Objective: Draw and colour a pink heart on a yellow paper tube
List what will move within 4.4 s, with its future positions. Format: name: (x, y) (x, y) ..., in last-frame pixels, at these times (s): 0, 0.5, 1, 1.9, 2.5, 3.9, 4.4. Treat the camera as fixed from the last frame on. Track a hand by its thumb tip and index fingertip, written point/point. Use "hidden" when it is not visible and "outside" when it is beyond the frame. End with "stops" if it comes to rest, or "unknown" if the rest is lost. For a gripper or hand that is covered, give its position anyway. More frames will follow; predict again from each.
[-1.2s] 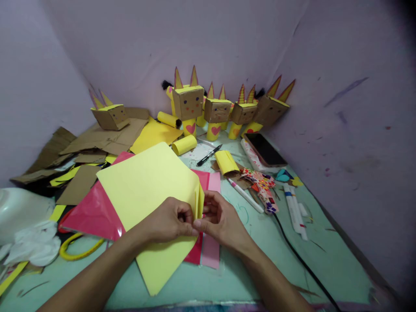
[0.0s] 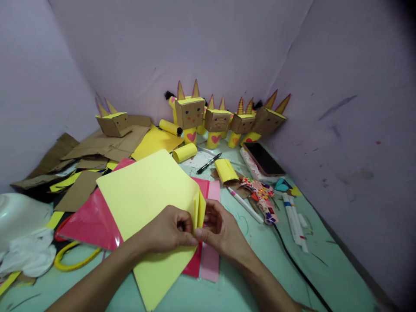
right hand: (195, 234)/(197, 206) (195, 232)/(197, 206) (193, 232)/(197, 206) (193, 232)/(197, 206) (194, 232)/(198, 207) (207, 216)/(211, 205) (200, 219)/(202, 222)

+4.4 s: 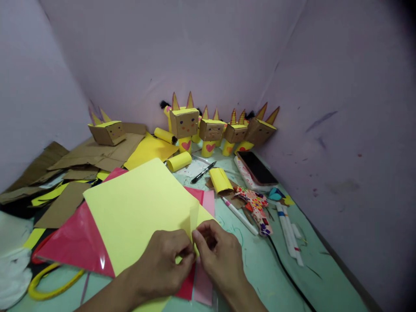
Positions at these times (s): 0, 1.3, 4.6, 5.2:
pale yellow paper sheets: (140, 217) (159, 205) outside outside
left hand: (188, 252)/(183, 261) (151, 221)/(158, 236) unknown
right hand: (194, 233)/(196, 235) (188, 243)/(185, 239) outside outside

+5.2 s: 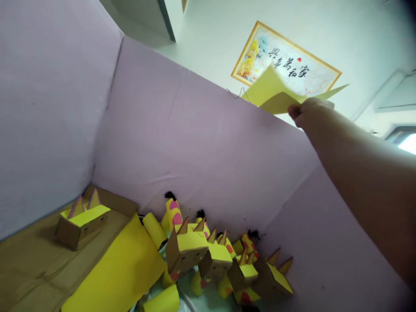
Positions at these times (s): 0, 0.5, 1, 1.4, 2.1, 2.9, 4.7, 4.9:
pale yellow paper sheet: hidden hidden hidden hidden outside outside outside (123, 294)

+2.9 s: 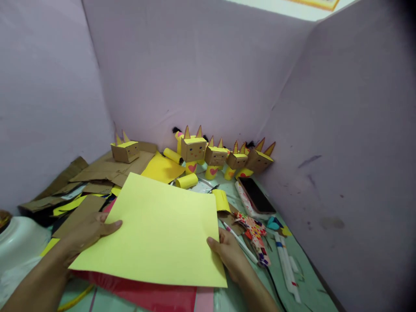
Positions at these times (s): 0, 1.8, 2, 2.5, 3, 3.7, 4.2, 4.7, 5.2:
pale yellow paper sheet: (159, 234) (158, 196) (160, 170) (142, 162) stops
plastic pack of red and pink paper: (146, 291) (146, 291) (146, 291) (146, 291) (146, 291) (146, 291) (149, 237) (175, 247) hidden
right hand: (203, 240)/(200, 232) (182, 218)/(179, 213) (167, 189)/(166, 188) (136, 177)/(129, 180) (204, 242)/(205, 235) (220, 261)/(215, 262) (213, 247)/(212, 251) (227, 189)/(227, 196) (312, 59)/(288, 82)

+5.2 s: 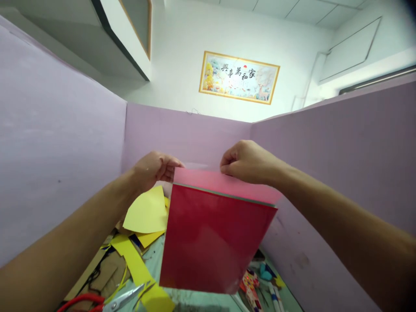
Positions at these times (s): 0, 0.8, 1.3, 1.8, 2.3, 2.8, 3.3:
plastic pack of red and pink paper: (211, 232) (217, 263) (213, 256) (210, 256) (200, 251) outside outside
left hand: (179, 165)/(184, 172) (203, 243)/(217, 237) unknown
right hand: (229, 171)/(224, 177) (227, 189)/(221, 195) (221, 184)/(215, 188) (218, 190)/(213, 195) (204, 187)/(200, 191) (228, 297)/(233, 311) outside

